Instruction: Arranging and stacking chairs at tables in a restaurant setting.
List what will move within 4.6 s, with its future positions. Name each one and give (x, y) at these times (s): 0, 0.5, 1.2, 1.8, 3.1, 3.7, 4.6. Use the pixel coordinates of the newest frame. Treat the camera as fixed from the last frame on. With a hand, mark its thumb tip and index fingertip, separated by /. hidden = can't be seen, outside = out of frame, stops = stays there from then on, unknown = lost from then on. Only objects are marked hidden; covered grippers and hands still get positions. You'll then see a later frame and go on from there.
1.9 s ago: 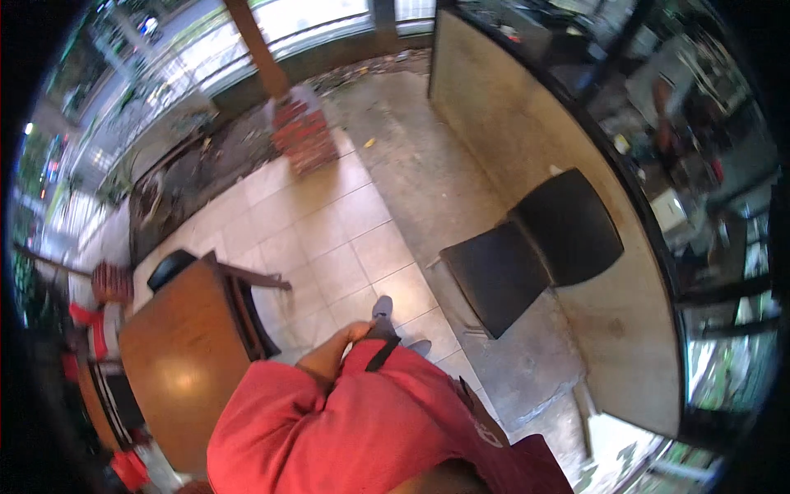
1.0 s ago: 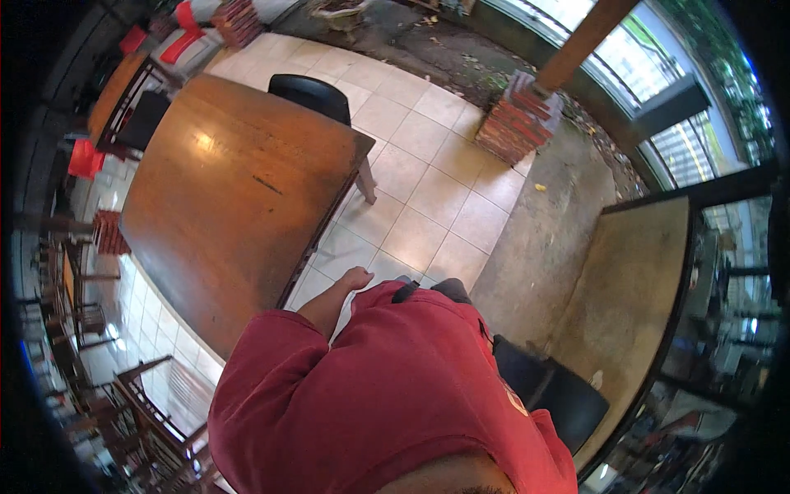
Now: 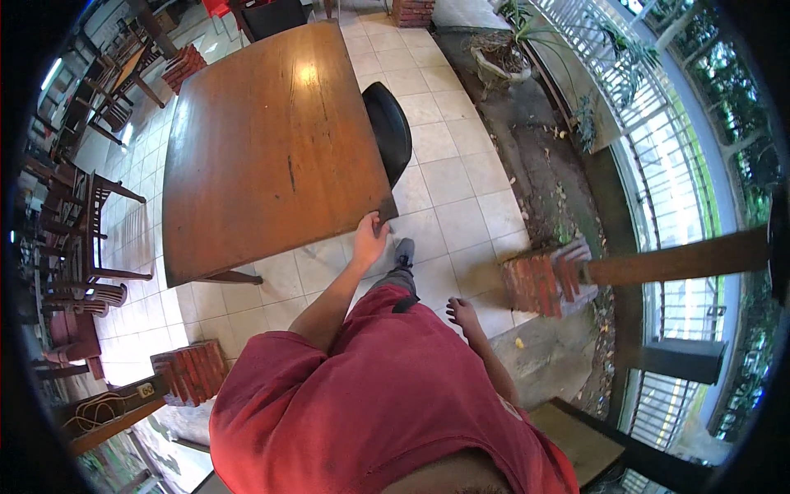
black plastic chair: (388, 131) (388, 131) (388, 130) (407, 142) (446, 142) (471, 135) (468, 124)
left hand: (386, 225)/(377, 215) (416, 179)/(401, 167) (410, 174)/(396, 171) (433, 175)/(421, 172) (460, 145)/(459, 156) (497, 157)/(497, 166) (496, 154)/(495, 161)
right hand: (452, 297)/(448, 300) (429, 170)/(428, 180) (388, 124)/(391, 123) (411, 131)/(411, 135) (449, 117)/(443, 121) (492, 112)/(483, 124) (454, 112)/(448, 119)

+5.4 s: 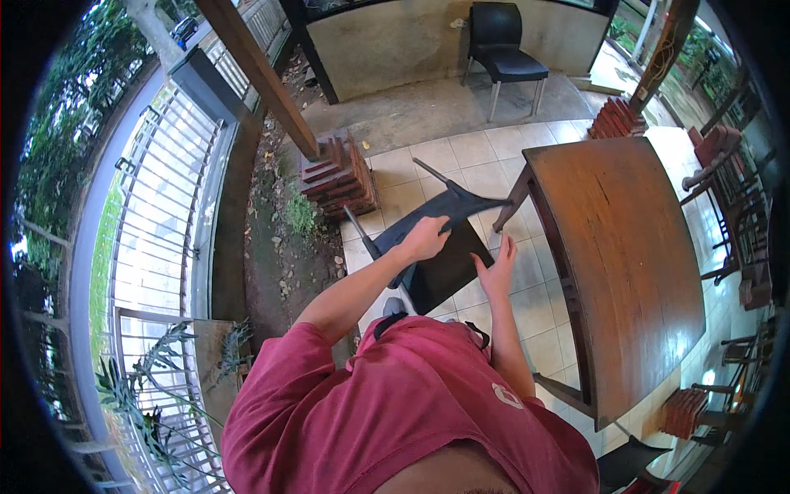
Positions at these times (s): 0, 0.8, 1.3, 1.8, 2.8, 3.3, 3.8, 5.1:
black plastic chair: (434, 245) (418, 252) (429, 250) (426, 237) (434, 102) (451, 46) (448, 17) (509, 22)
left hand: (451, 231)/(448, 224) (412, 252)/(400, 247) (401, 241)/(383, 233) (386, 218)/(374, 213) (390, 77)/(377, 71) (402, 28)/(389, 23) (411, 59)/(385, 64) (479, 33)/(477, 43)
right hand: (477, 256)/(507, 232) (468, 244)/(482, 237) (473, 235)/(485, 234) (474, 215)/(481, 210) (478, 84)/(484, 77) (474, 24)/(480, 21) outside (569, 4)/(576, 11)

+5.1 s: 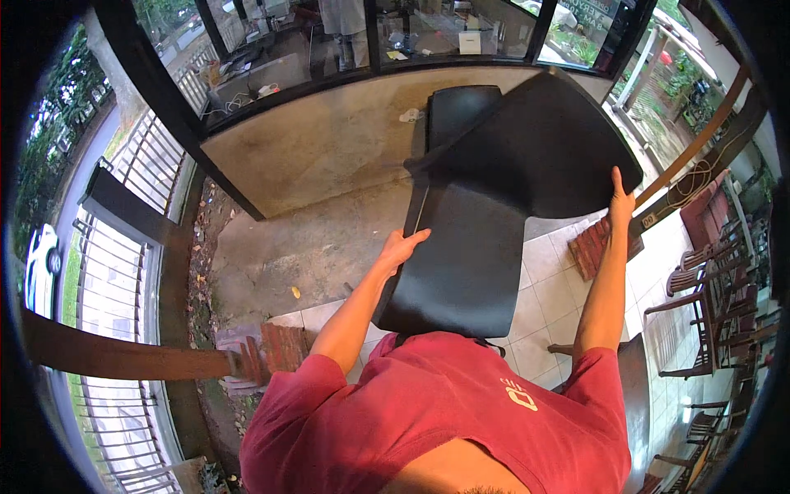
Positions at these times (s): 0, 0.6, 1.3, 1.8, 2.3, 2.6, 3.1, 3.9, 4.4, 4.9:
black plastic chair: (488, 204) (533, 146) (513, 108) (549, 89) (550, 82) (531, 87) (505, 103) (496, 110) stops
left hand: (425, 234)/(421, 242) (433, 208)/(432, 220) (431, 179)/(437, 192) (461, 161)/(458, 178) (470, 166)/(467, 185) (466, 170)/(459, 190) (463, 191)/(455, 204) (459, 187)/(454, 198) (454, 196)/(450, 205) (462, 197)/(445, 198)
right hand: (613, 166)/(616, 168) (566, 104)/(575, 110) (512, 178)/(517, 192) (531, 158)/(533, 171) (537, 155)/(541, 169) (528, 159)/(534, 172) (514, 168)/(522, 181) (506, 175)/(515, 186) (507, 177)/(514, 185) (510, 188)/(518, 182)

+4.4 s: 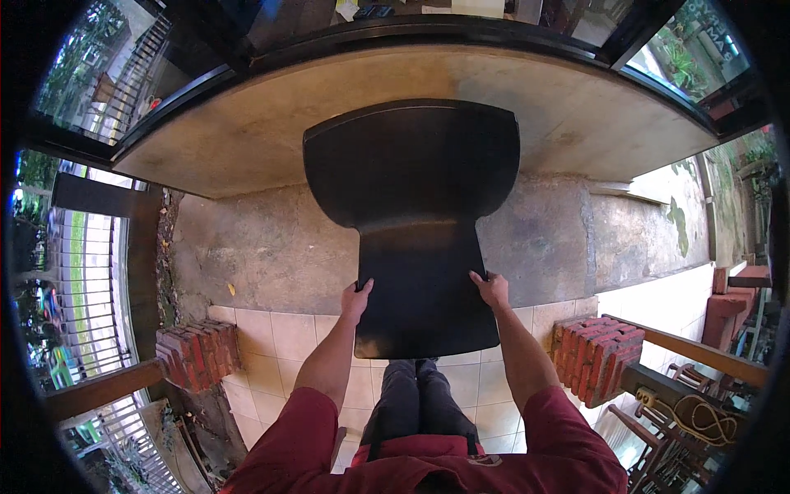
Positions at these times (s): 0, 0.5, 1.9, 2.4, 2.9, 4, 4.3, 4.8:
black plastic chair: (417, 228) (417, 236) (415, 281) stops
left hand: (372, 280)/(369, 284) (380, 290)/(357, 281) (328, 466)/(342, 460) (332, 443)/(343, 438) (282, 456)/(291, 450) (292, 481)/(292, 474) outside/(290, 493) outside
right hand: (471, 272)/(484, 278) (467, 293)/(490, 281) (325, 416)/(332, 400) (250, 413)/(253, 397) (219, 424)/(221, 412) (248, 480)/(248, 470) (248, 491)/(245, 484) outside

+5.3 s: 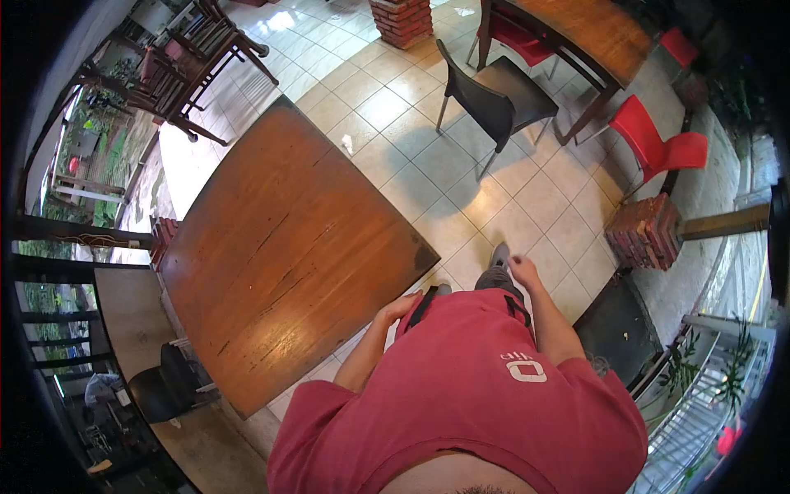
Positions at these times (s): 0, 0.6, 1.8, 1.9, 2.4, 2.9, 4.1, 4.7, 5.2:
black plastic chair: (499, 99) (488, 93) (494, 106) (494, 106) (512, 107) (528, 127) (586, 161) (643, 243) (648, 305)
left hand: (424, 289)/(426, 295) (459, 241)/(458, 249) (497, 128)/(488, 129) (496, 126)/(487, 125) (518, 100)/(510, 96) (550, 114)/(542, 112) (626, 168)/(627, 178) (683, 255)/(684, 260) (702, 327)/(702, 332)
right hand: (509, 258)/(513, 259) (500, 119)/(502, 101) (522, 140)/(512, 127) (528, 136)/(516, 124) (546, 101)/(538, 91) (555, 96)/(545, 61) (577, 113)/(564, 99) (638, 203)/(626, 191) (624, 267)/(607, 261)

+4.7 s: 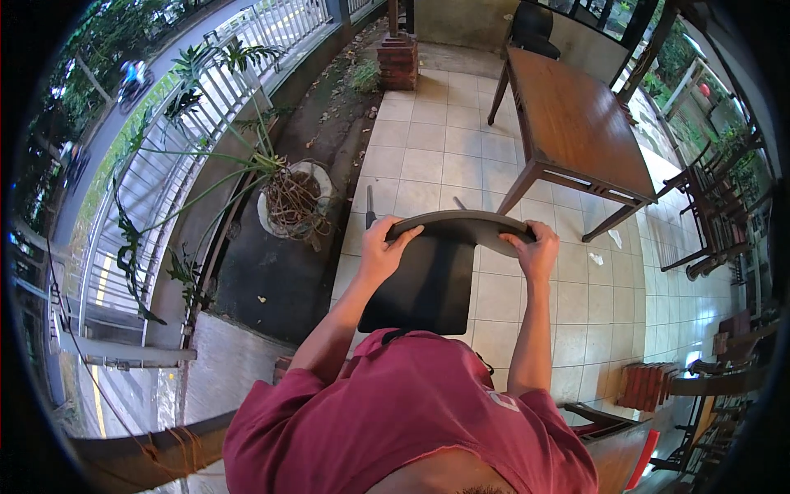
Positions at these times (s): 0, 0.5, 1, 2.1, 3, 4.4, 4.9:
black plastic chair: (428, 262) (394, 188) (414, 108) (436, 25) (466, 7) outside outside
left hand: (417, 230)/(408, 228) (374, 141)/(364, 141) (391, 65)/(382, 67) (416, 6)/(411, 7) outside (484, 17)/(479, 20) (498, 12)/(495, 19)
right hand: (504, 236)/(526, 228) (483, 175)/(502, 167) (481, 101)/(488, 99) (478, 27)/(483, 28) (498, 11)/(501, 12) outside outside

